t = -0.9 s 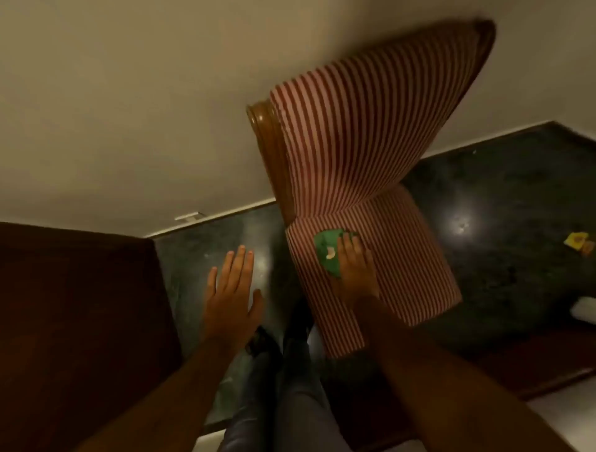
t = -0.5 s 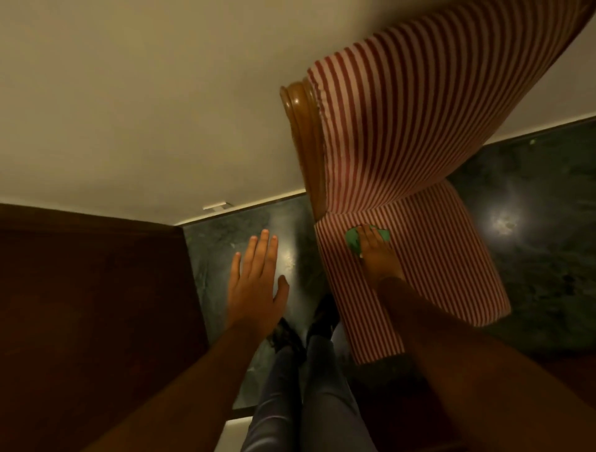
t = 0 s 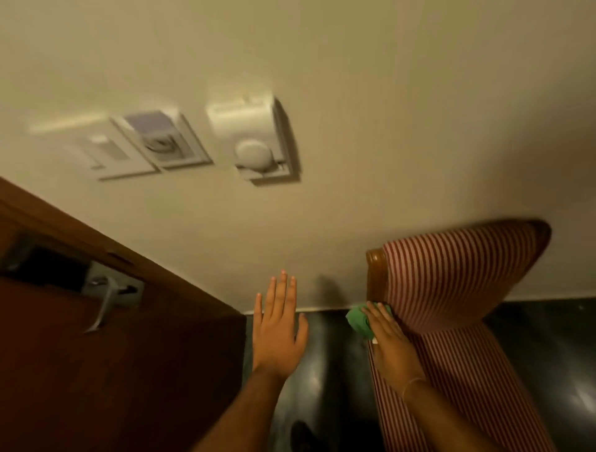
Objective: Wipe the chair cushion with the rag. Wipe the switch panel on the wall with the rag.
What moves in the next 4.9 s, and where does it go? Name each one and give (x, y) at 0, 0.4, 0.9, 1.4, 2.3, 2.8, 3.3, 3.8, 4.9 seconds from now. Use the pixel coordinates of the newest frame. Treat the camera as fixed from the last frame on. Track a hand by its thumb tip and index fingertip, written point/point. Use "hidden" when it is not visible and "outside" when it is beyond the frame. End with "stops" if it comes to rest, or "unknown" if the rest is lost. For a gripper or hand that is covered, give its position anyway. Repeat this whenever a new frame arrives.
green rag: (369, 321) (286, 214) (167, 168) (182, 174) (167, 158) (169, 172) (176, 172) (180, 170) (191, 178)
left hand: (302, 314)/(288, 275) (195, 237)/(133, 189) (56, 113)/outside (46, 84)/outside (48, 83)/outside (47, 85)/outside (54, 87)/outside (53, 85)/outside (54, 86)/outside
right hand: (375, 339)/(365, 305) (299, 250)/(277, 191) (186, 197)/(149, 149) (196, 188)/(167, 152) (185, 173)/(153, 135) (175, 183)/(158, 152) (182, 182)/(162, 149) (190, 187)/(170, 149) (209, 196)/(179, 154)

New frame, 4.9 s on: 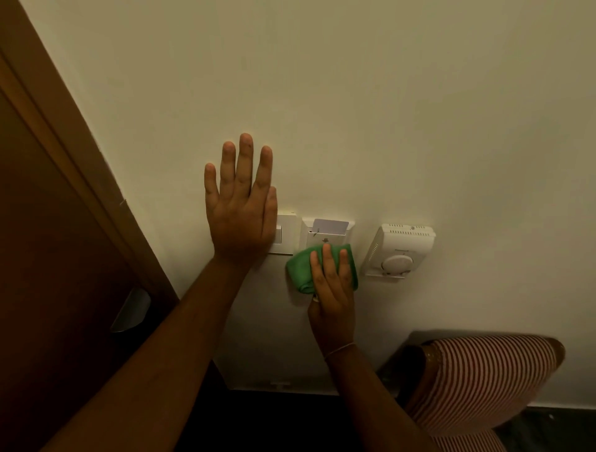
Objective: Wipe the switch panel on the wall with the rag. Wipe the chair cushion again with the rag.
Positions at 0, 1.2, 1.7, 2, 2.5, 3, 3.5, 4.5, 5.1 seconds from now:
green rag: (321, 268) (312, 255) (319, 259) (311, 263) (328, 275) (349, 177) (421, 204) outside outside
left hand: (265, 186)/(254, 145) (265, 187)/(252, 150) (265, 187)/(255, 148) (264, 187)/(251, 146) (266, 184)/(249, 142) (275, 186)/(260, 131) (347, 216)/(337, 161) (433, 445)/(430, 410) outside/(408, 435)
right hand: (328, 285)/(326, 250) (322, 266)/(314, 237) (320, 273)/(320, 240) (313, 273)/(301, 248) (329, 293)/(323, 257) (349, 215)/(347, 154) (422, 241)/(428, 183) outside/(477, 448) outside

